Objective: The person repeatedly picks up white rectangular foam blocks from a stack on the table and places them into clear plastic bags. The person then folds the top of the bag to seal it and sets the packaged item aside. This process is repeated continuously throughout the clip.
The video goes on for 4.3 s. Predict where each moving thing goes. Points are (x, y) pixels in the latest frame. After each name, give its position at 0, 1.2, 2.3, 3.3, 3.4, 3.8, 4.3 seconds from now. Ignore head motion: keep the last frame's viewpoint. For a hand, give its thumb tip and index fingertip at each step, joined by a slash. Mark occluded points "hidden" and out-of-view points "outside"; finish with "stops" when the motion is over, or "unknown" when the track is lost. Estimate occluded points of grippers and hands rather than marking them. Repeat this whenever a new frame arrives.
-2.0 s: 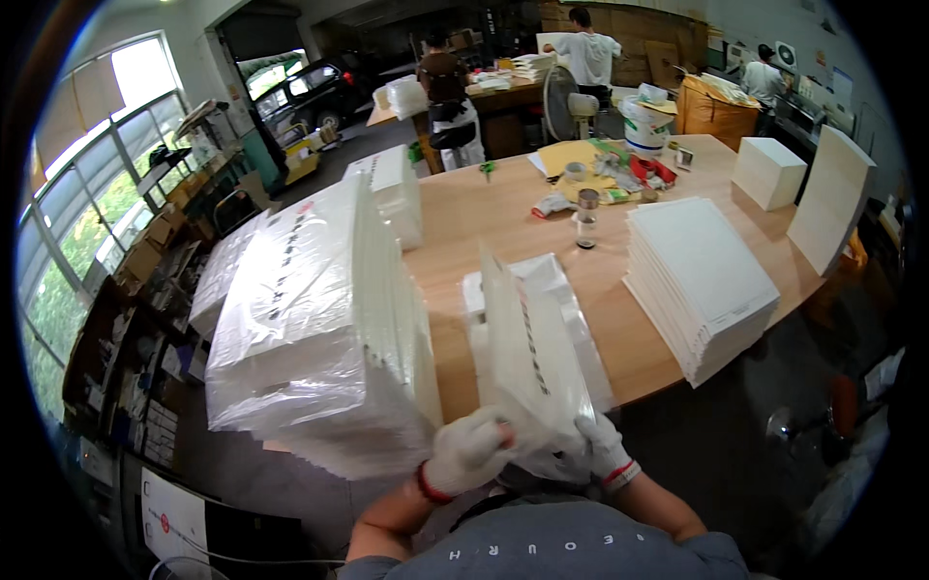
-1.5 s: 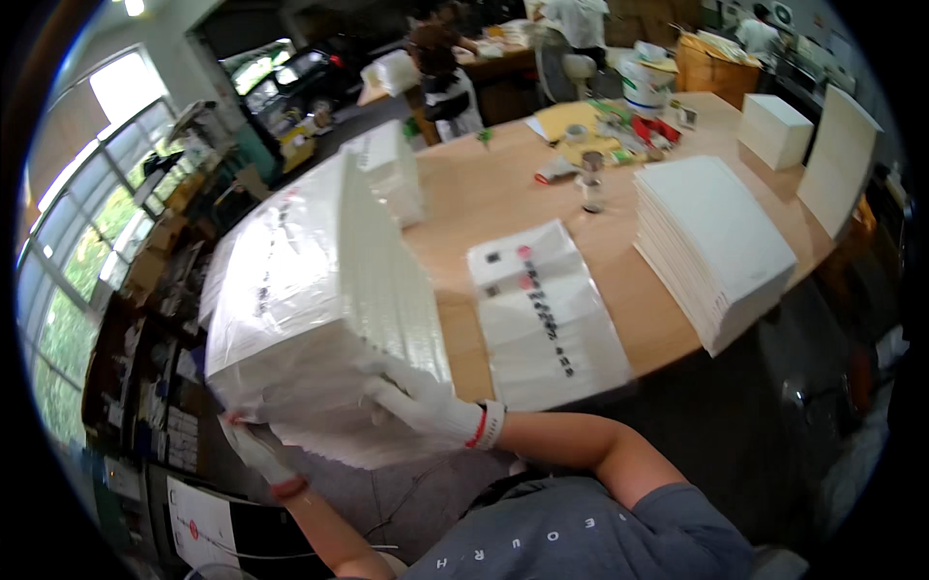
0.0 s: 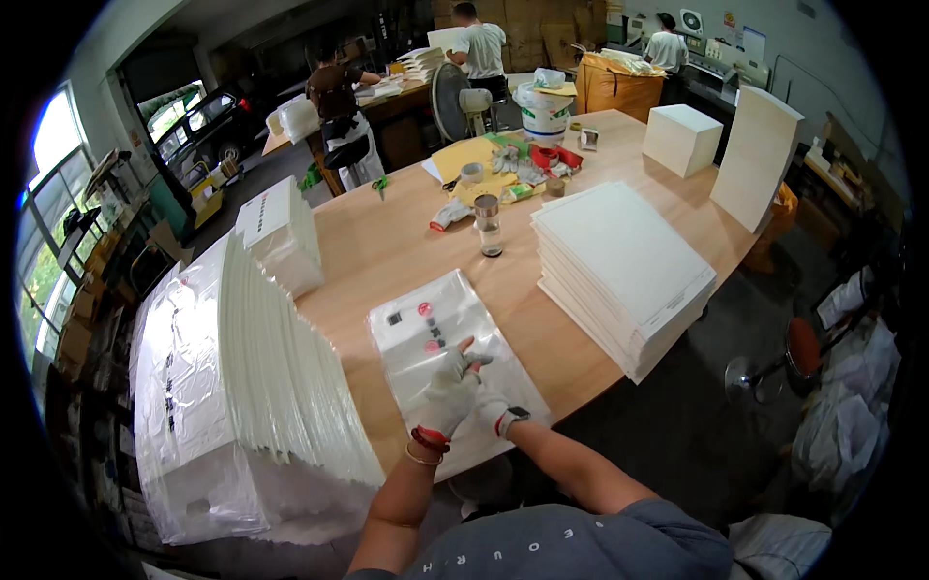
clear printed plastic bag: (450, 365) (459, 381) (478, 382) (492, 425) (484, 418) (458, 410) (170, 376)
white rectangular sheet: (627, 254) (613, 367) (502, 427) (493, 427) (484, 418) (458, 410) (168, 380)
left hand: (476, 366)/(471, 344) (587, 469)/(576, 430) (458, 415)/(452, 400) (471, 526)/(468, 521) (460, 525)/(458, 523) (459, 514)/(458, 506) (156, 502)/(159, 495)
right hand: (461, 396)/(459, 380) (629, 413)/(618, 395) (537, 383)/(541, 367) (574, 485)/(572, 472) (578, 483)/(574, 465) (526, 455)/(513, 446) (269, 487)/(261, 485)

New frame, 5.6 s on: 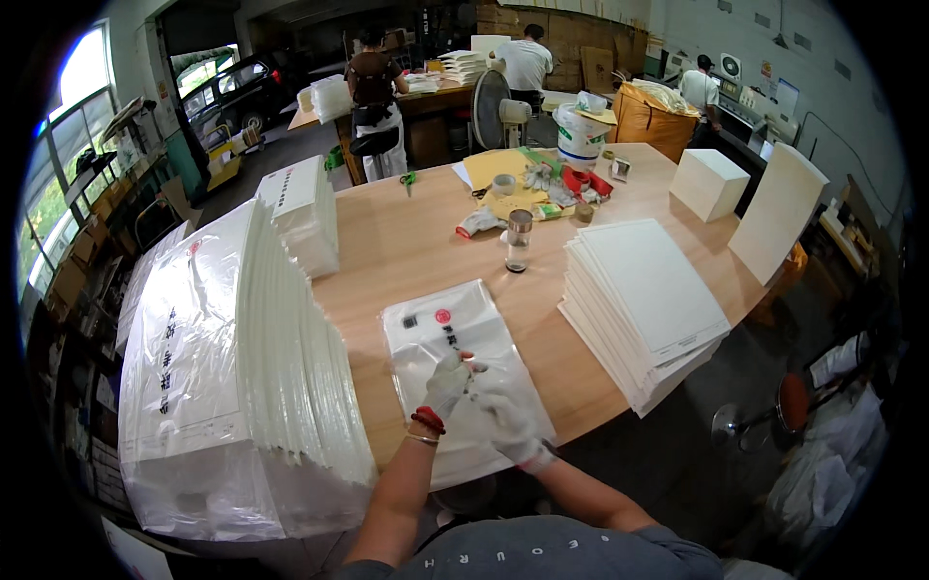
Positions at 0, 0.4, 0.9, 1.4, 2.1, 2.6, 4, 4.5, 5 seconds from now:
clear printed plastic bag: (462, 370) (465, 372) (472, 388) (472, 388) (481, 370) (480, 389) (482, 405) (495, 405) (493, 401)
white rectangular sheet: (650, 286) (650, 286) (657, 294) (620, 402) (520, 412) (491, 443) (497, 446) stops
left hand: (467, 362)/(470, 356) (493, 377)/(480, 353) (595, 430)/(601, 419) (577, 480)/(571, 441) (553, 436)/(560, 407) (434, 434)/(425, 417) (459, 447)/(459, 442) (440, 455)/(445, 457) (443, 472)/(440, 468)
right hand: (485, 401)/(487, 395) (563, 403)/(556, 392) (659, 351)/(663, 346) (640, 430)/(627, 420) (549, 423)/(556, 416) (542, 423)/(549, 392) (550, 441)/(558, 419) (552, 455)/(560, 433) (551, 462)/(557, 446)

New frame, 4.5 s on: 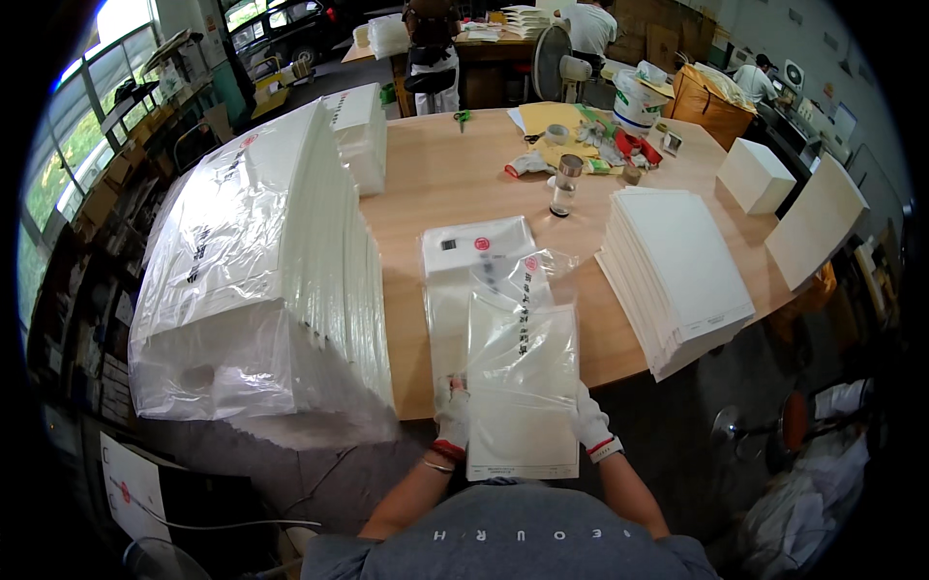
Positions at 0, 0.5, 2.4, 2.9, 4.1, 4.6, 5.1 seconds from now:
clear printed plastic bag: (520, 341) (519, 336) (220, 213) stops
white rectangular sheet: (523, 389) (517, 389) (220, 213) stops
clear printed plastic bag: (457, 268) (457, 268) (457, 268) (499, 301) (525, 298) (516, 307) (504, 307)
white rectangular sheet: (688, 258) (688, 258) (688, 258) (688, 258) (697, 257) (655, 355) (626, 359)
left hand: (458, 380)/(462, 384) (457, 398)/(455, 394) (430, 435)/(432, 426) (508, 346)/(500, 353) (538, 326)/(539, 300) (602, 379)/(608, 375) (540, 329)/(536, 290)
right hand: (567, 401)/(578, 380) (564, 409)/(572, 394) (474, 450)/(466, 443) (533, 411)/(521, 409) (684, 330)/(699, 303) (674, 395)/(664, 391) (605, 408)/(612, 394)

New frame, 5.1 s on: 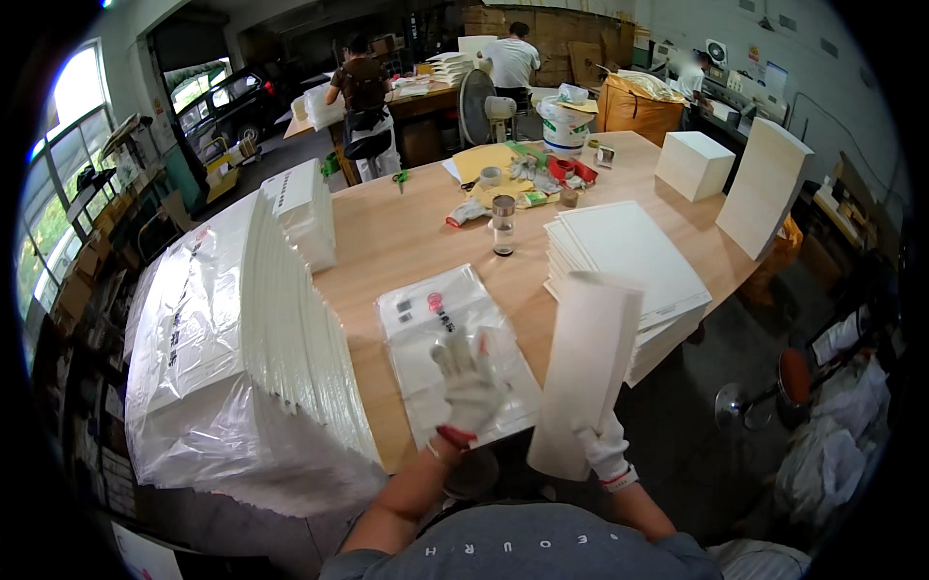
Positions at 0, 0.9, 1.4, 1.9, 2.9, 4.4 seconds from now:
clear printed plastic bag: (456, 352) (463, 351) (493, 423) (482, 412) hidden hidden
white rectangular sheet: (585, 374) (493, 414) (492, 422) (482, 413) hidden hidden
clear printed plastic bag: hidden (440, 318) (440, 318) (440, 318) (456, 357) (468, 341)
left hand: (495, 366)/(481, 332) (442, 411)/(430, 401) (464, 514)/(456, 514) (474, 484)/(474, 480) (488, 425)/(483, 418) (476, 353)/(468, 332)
right hand: (578, 424)/(581, 410) (530, 372)/(532, 356) (559, 492)/(560, 470) (540, 461)/(527, 449) (519, 475)/(514, 473) (628, 318)/(635, 290)

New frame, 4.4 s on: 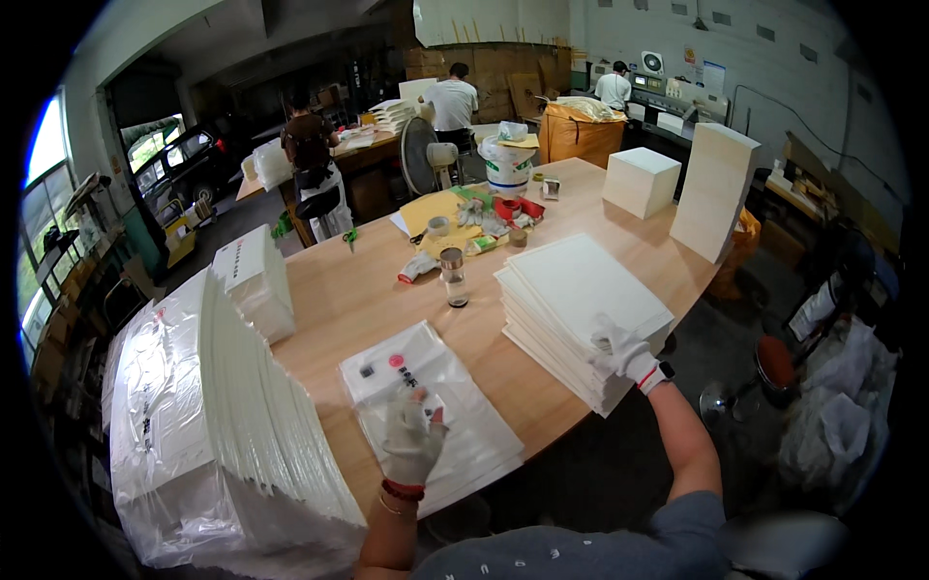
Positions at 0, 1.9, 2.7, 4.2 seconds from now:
clear printed plastic bag: (428, 406) (435, 412) (463, 472) (164, 401)
white rectangular sheet: (591, 293) (470, 471) (466, 471) (163, 401)
left hand: (440, 414)/(429, 396) (411, 460)/(394, 451) (449, 559)/(443, 560) unknown
right hand: (591, 354)/(595, 325) (502, 433)/(512, 407) (555, 529)/(559, 527) (239, 388)/(230, 401)

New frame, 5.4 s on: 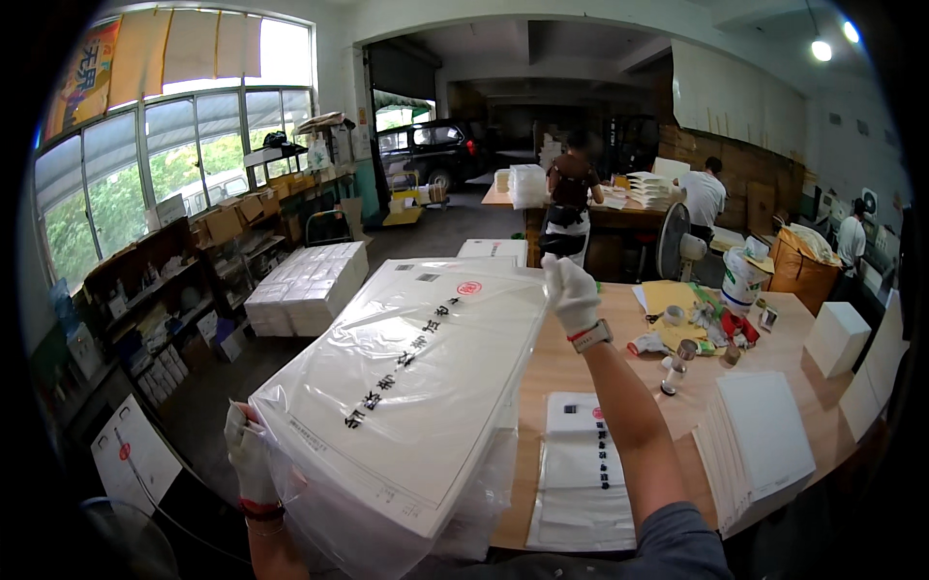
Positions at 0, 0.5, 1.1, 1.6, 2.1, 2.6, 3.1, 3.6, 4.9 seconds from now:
clear printed plastic bag: (406, 370) (430, 360) (417, 322) (409, 325) stops
white rectangular sheet: (406, 370) (430, 360) (417, 322) (409, 325) stops
clear printed plastic bag: (584, 471) (584, 471) (584, 471) (584, 471) (614, 467) (619, 462) (624, 457) (669, 460) (626, 482)
white rectangular sheet: (765, 431) (765, 431) (765, 431) (765, 431) (765, 431) (765, 431) (765, 431) (770, 432) (620, 555)
left hand: (251, 418)/(254, 426) (255, 433)/(265, 449) (272, 386)/(276, 388) (263, 434)/(266, 426) (596, 530)/(592, 522) (600, 486)/(599, 484) (636, 456)/(638, 441) (657, 511)/(666, 494) (647, 535)/(661, 518)
right hand: (549, 262)/(553, 280) (538, 319)/(515, 340) (490, 455)/(478, 433) (476, 518)/(461, 503) outside (612, 510)/(609, 511) (598, 504)/(603, 492) (759, 485)/(765, 473) (641, 539)/(655, 530)

